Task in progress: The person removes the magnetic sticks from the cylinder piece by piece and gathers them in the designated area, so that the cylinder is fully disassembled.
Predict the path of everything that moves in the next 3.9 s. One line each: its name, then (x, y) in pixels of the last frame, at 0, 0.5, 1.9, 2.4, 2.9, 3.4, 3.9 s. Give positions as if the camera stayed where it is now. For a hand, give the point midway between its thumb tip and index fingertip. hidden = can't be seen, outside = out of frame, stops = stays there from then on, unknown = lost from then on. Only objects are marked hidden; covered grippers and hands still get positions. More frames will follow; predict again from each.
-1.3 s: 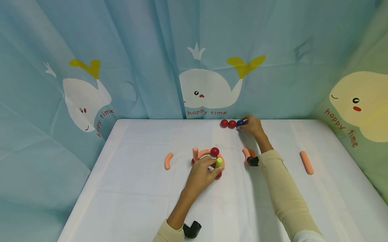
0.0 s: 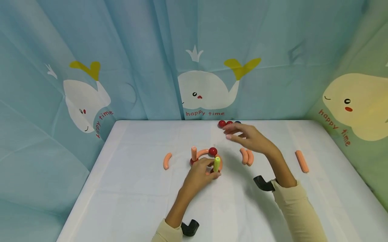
lime green straight stick: (216, 165) (218, 165) (228, 164) (228, 163) (229, 164) (238, 165) (270, 162)
right hand: (233, 134) (222, 167) (229, 168) (231, 167) (232, 167) (242, 166) (276, 162)

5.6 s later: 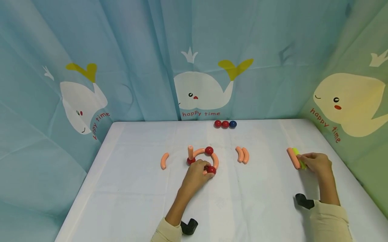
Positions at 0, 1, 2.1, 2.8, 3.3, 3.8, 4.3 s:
orange straight stick: (190, 153) (190, 153) (191, 151) (193, 151) (198, 152) stops
left hand: (219, 171) (221, 164) (198, 160) stops

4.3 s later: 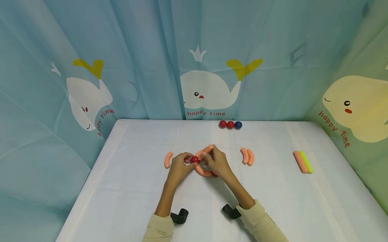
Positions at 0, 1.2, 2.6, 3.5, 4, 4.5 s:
orange straight stick: (206, 151) (225, 146) hidden hidden (311, 161) (312, 162)
right hand: (211, 153) (232, 145) unknown

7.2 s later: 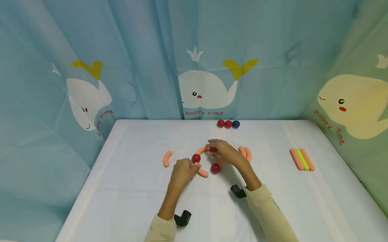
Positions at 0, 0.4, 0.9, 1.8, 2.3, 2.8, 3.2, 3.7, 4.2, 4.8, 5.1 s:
red magnetic ball: (196, 158) (199, 158) (207, 160) (210, 162) stops
red magnetic ball: (213, 149) (219, 152) (226, 172) (225, 181) stops
red magnetic ball: (215, 168) (215, 172) (204, 180) stops
orange curved stick: (201, 172) (199, 171) (197, 167) (200, 163) (200, 163) (199, 163) (196, 160) (172, 151) (161, 154) (163, 157) (163, 157)
orange curved stick: (202, 149) (207, 151) (217, 162) hidden hidden hidden (223, 173) stops
orange curved stick: (220, 161) (223, 165) (215, 184) (213, 188) stops
left hand: (204, 169) (204, 168) (207, 164) (210, 165) (211, 164) (211, 163) (206, 160) (182, 151) (170, 153) stops
right hand: (217, 151) (222, 155) (231, 175) (217, 161) stops

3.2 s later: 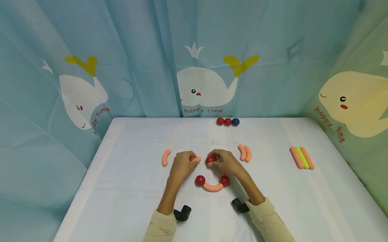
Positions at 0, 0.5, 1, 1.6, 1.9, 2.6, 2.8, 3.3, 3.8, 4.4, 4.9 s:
orange curved stick: (196, 160) (171, 150) (159, 154) (162, 156) stops
orange curved stick: (222, 172) (222, 172) (223, 172) (223, 172) (223, 172) (221, 167) (220, 166) (218, 164) stops
left hand: (205, 160) (181, 151) (169, 152) (169, 152) (169, 152) (198, 152) (208, 158) (216, 160) stops
right hand: (216, 161) (216, 161) (216, 162) (216, 162) (216, 162) (225, 165) stops

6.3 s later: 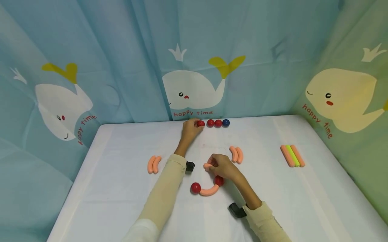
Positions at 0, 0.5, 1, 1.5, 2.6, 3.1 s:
red magnetic ball: (219, 181) (219, 180) (218, 180) (219, 180) (217, 178) (211, 168)
red magnetic ball: (196, 188) (195, 188) (195, 188) (195, 187) (195, 188) (205, 192)
orange curved stick: (209, 166) (208, 166) (208, 166) (208, 166) (211, 167) (201, 166)
orange curved stick: (210, 192) (209, 192) (209, 192) (209, 192) (209, 191) (215, 182)
left hand: (209, 124) (210, 123) (209, 123) (207, 123) (205, 160) (205, 164)
right hand: (215, 168) (215, 167) (214, 167) (215, 167) (222, 178) (217, 167)

